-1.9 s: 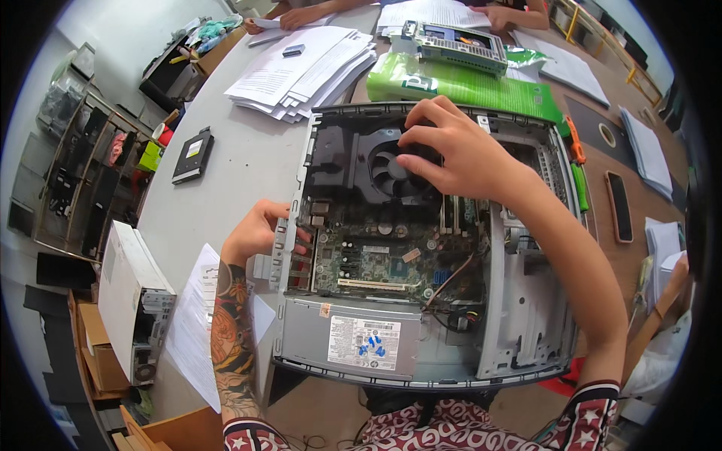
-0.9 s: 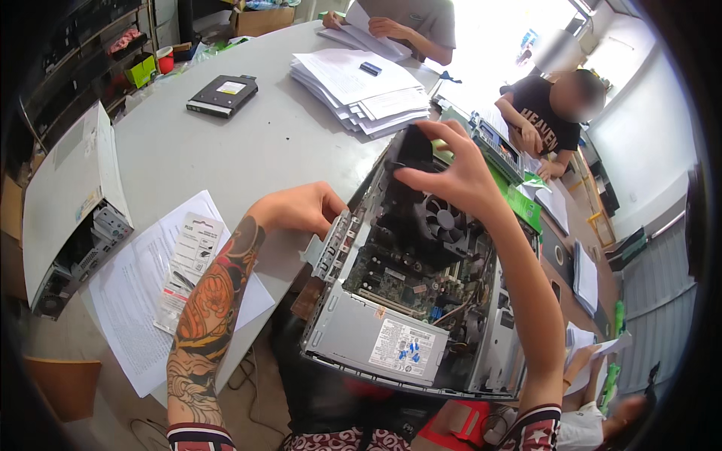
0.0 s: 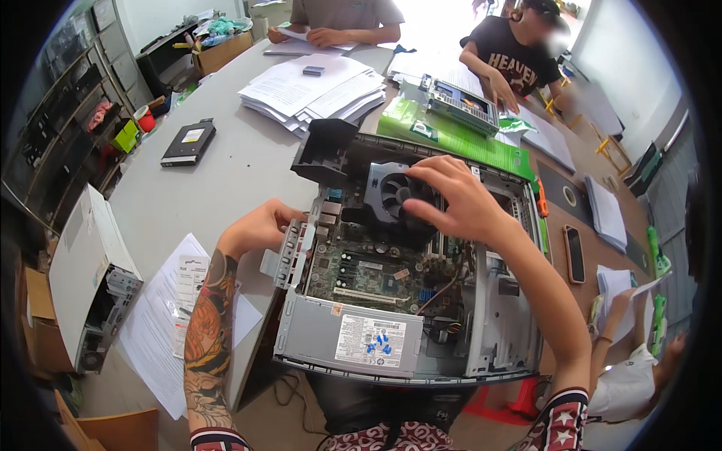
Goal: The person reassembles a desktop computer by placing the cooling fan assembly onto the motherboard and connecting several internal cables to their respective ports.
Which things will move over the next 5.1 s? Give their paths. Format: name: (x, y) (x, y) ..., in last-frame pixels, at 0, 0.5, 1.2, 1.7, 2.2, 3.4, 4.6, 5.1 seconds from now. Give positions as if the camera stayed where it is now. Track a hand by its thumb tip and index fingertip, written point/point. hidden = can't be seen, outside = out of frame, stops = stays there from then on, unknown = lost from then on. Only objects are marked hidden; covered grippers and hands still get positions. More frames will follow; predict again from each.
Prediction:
black CPU cooling fan assembly: (400, 196) (407, 198) (403, 192) (381, 200) (378, 202) (388, 199) (410, 201) (410, 201)
brown power cable with white connector: (442, 291) (442, 291) (442, 291) (442, 291) (442, 291) (442, 291) (464, 192) (468, 226)
left hand: (301, 248)/(311, 235) (292, 258)/(308, 239) (294, 258)/(306, 240) (298, 267)/(304, 258) (290, 269)/(298, 263) (298, 265)/(312, 259) (307, 254)/(313, 249) (311, 249)/(315, 244)
right hand: (407, 209)/(411, 173) (395, 231)/(400, 173) (395, 221)/(413, 175) (363, 214)/(370, 184) (368, 215)/(367, 197) (379, 188)/(387, 168) (382, 160)/(390, 151) (384, 163)/(385, 162)

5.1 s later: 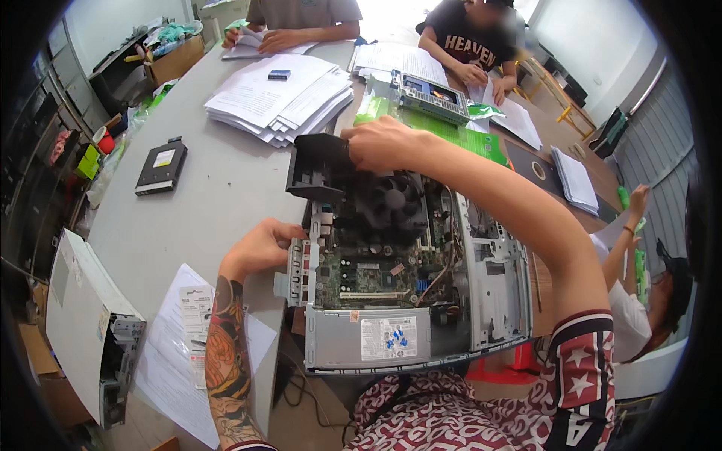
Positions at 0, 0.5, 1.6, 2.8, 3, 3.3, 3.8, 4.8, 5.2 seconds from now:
brown power cable with white connector: (449, 214) (449, 216) (453, 211) hidden hidden (442, 183) (444, 191) (535, 279) (515, 314)
left hand: (305, 257)/(307, 251) (306, 258)/(313, 248) (305, 256)/(310, 248) (329, 244)/(338, 230) (318, 251)/(331, 239) (316, 261)/(320, 251) (307, 260)/(310, 251) (286, 256)/(295, 242) (273, 251)/(279, 243)
right hand: (361, 163)/(361, 161) (366, 167)/(366, 167) (362, 165)/(345, 167) (380, 145)/(372, 147) (383, 153)/(369, 154) (361, 165)/(345, 167) (357, 165)/(345, 164) (640, 334)/(653, 297) (620, 345)/(627, 310)

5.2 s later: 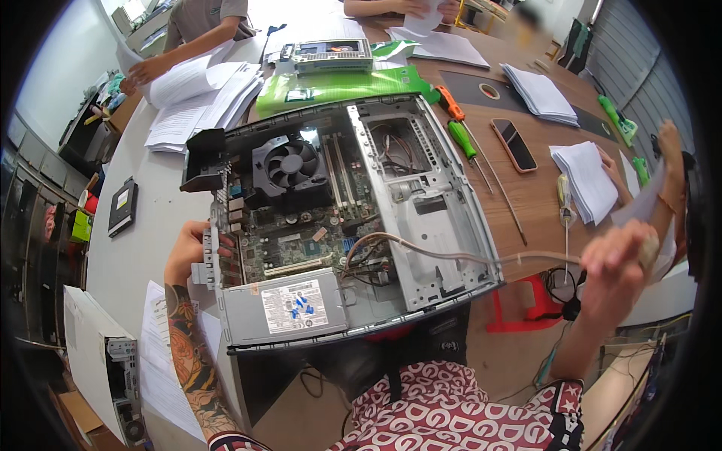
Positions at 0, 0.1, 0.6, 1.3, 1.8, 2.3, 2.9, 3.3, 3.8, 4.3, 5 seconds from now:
brown power cable with white connector: (474, 258) (472, 245) (179, 164) (267, 173) (301, 193) (240, 199) stops
left hand: (222, 250)/(227, 241) (224, 247)/(228, 238) (230, 248)/(237, 230) (210, 222)/(215, 221) (273, 215)/(289, 189) (317, 192)/(298, 194) (356, 161)/(352, 155) (355, 160)/(351, 155) (350, 163)/(352, 158) (348, 192)/(352, 189) (356, 193)/(365, 190)
right hand: (631, 278)/(631, 224) (623, 231)/(622, 184) (187, 195)/(177, 170) (300, 128)/(296, 108) (347, 134)/(351, 131) (363, 136)/(364, 135) (383, 148)/(393, 160) (382, 157)/(397, 171) (382, 154)/(396, 166) (388, 148)/(399, 154) (393, 146)/(401, 151)

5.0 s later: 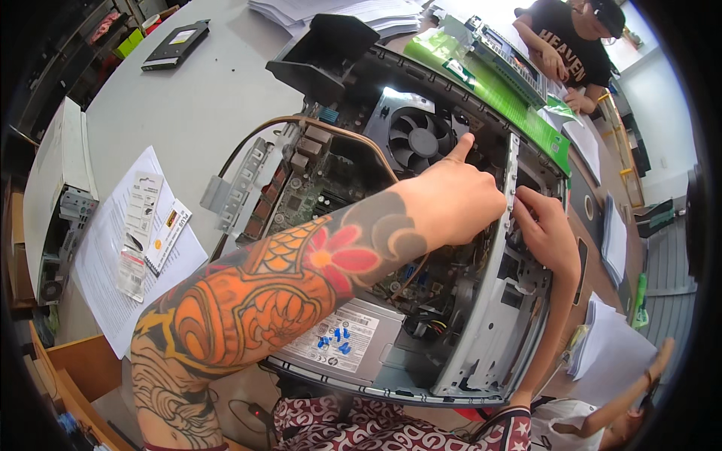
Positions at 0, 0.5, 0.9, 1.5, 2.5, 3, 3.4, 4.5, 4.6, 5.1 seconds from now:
black drive cable: hidden hidden hidden (504, 229) (449, 256) (444, 258) (441, 256) (453, 236) (455, 230) (437, 261)
left hand: (446, 217)/(455, 219) (449, 222)/(455, 216) (446, 218)/(451, 214) (413, 258)/(414, 256) (410, 249)/(410, 242) (407, 250)/(405, 240) (406, 248)/(403, 238) (436, 225)/(439, 220) (440, 219)/(446, 214) (416, 262)/(416, 250)

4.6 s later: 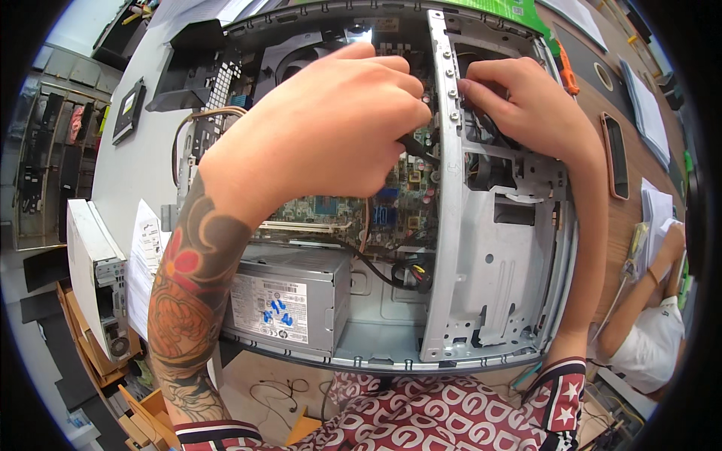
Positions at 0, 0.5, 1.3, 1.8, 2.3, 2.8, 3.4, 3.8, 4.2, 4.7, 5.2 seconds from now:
black drive cable: (420, 150) (411, 193) (407, 169) (410, 166) (425, 159) (447, 158) (433, 138) (419, 160) (412, 169) (404, 172) (402, 172)
black-sleeved power cable with yellow wires: (393, 283) (393, 283) (393, 283) (393, 283) (393, 283) (393, 283) (393, 283) (393, 283) (404, 281) (408, 293) (408, 284)
left hand: (387, 145)/(388, 136) (380, 203)/(373, 190) (383, 177)/(381, 161) (399, 165)/(400, 160) (413, 173)/(406, 162) (425, 182)/(419, 162) (396, 151)/(378, 141) (375, 242)/(364, 220) (364, 257)/(363, 243) (374, 269)/(370, 266) (370, 271)/(365, 266)
right hand: (467, 86)/(484, 97) (468, 90)/(482, 101) (468, 95)/(470, 103) (475, 140)/(463, 133) (479, 144)/(474, 137) (482, 139)/(481, 125) (478, 132)/(470, 111) (476, 123)/(467, 107) (474, 106)/(469, 98) stops

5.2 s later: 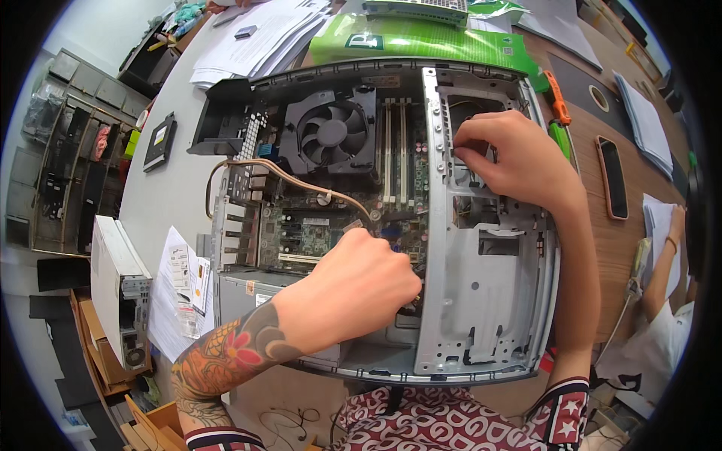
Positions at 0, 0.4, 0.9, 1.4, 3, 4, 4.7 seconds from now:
black drive cable: (406, 214) (404, 215) (401, 217) (405, 221) (422, 210) (435, 211) (429, 214)
black-sleeved power cable with yellow wires: (408, 310) (407, 309) (401, 308) (395, 303) (412, 307) (403, 314) (390, 314)
left hand: (377, 299)/(372, 295) (371, 301)/(368, 293) (364, 289)/(372, 279) (365, 306)/(371, 274) (387, 284)/(386, 279) (389, 296)/(388, 284) (367, 318)/(357, 298)

